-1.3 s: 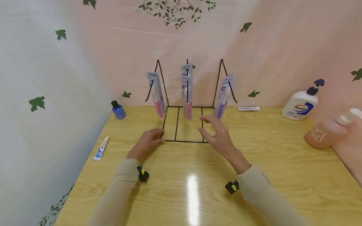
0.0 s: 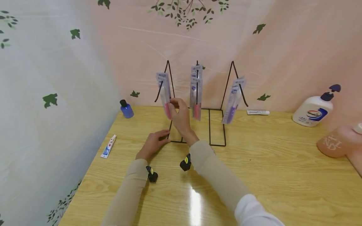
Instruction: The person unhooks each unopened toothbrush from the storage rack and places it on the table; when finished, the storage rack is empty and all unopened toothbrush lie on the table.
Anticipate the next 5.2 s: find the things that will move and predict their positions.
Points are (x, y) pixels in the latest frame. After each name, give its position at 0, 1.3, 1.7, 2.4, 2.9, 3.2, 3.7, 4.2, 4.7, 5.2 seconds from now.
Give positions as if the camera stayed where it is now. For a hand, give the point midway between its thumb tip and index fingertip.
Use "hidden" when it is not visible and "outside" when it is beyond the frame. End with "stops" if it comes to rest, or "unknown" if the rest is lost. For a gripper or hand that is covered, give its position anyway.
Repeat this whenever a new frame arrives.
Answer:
packaged pink toothbrush: (165, 97) (171, 104) (175, 107) (178, 118) (181, 120) (199, 126) (238, 141) (248, 149) (246, 151) (245, 152)
right hand: (170, 102) (177, 102) (180, 105) (181, 113) (187, 116) (203, 122) (241, 136) (251, 142) (247, 143) (245, 141)

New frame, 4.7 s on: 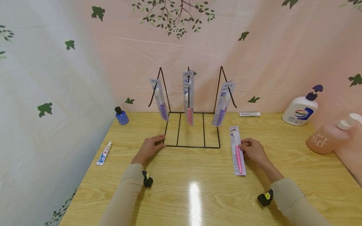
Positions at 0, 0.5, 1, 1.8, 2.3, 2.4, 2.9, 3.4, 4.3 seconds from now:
packaged purple toothbrush: (159, 100) (159, 100) (159, 100) (157, 100) (158, 107) (160, 107) (165, 116) (164, 126) (201, 143)
right hand: (240, 144) (237, 142) (191, 131) (163, 100) (164, 99) (165, 99) (168, 106) (167, 116) (204, 130)

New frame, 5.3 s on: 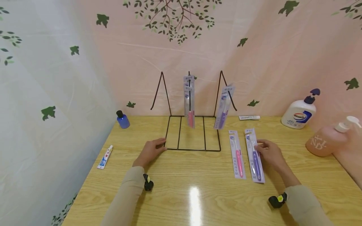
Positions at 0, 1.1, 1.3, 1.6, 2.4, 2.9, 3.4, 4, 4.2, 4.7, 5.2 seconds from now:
packaged pink toothbrush: (189, 107) (189, 107) (189, 107) (189, 108) (193, 118) (196, 125) (199, 133) (209, 137) (220, 140) (260, 148) (272, 161)
right hand: (256, 143) (215, 128) (201, 117) (193, 106) (196, 109) (198, 114) (201, 122) (212, 127) (224, 130) (265, 135) (274, 145)

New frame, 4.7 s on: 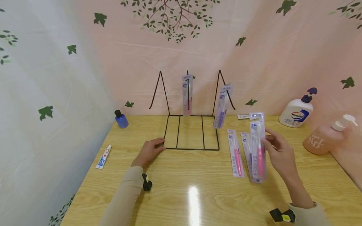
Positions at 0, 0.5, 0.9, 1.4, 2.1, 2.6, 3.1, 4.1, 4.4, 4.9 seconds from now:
packaged pink toothbrush: (258, 147) (270, 160) (266, 162) stops
packaged pink toothbrush: (187, 95) (187, 95) (187, 95) (187, 95) (187, 95) (187, 95) (187, 96) (188, 101) (190, 105) (192, 114)
right hand: (263, 134) (272, 144) (267, 147) (267, 149) (235, 136) (200, 123) (192, 102) (192, 96) (194, 99) (196, 109)

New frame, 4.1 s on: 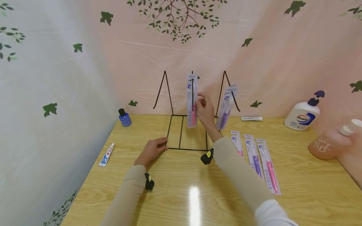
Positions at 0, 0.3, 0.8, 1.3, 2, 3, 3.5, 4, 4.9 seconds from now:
packaged pink toothbrush: (192, 101) (194, 106) (196, 115) (198, 128) (201, 138) (239, 147) (276, 155) (289, 171) (285, 172)
right hand: (196, 97) (199, 100) (200, 110) (202, 121) (205, 131) (244, 140) (280, 146) (290, 158) (286, 161)

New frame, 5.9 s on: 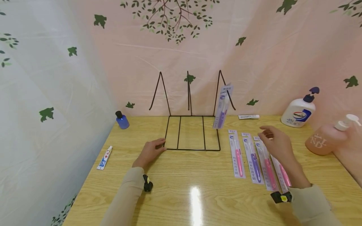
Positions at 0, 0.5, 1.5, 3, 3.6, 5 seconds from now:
packaged purple toothbrush: (222, 109) (222, 109) (223, 110) (241, 137) (263, 144) (297, 173)
right hand: (260, 131) (236, 111) (228, 107) (245, 124) (268, 132) (297, 157)

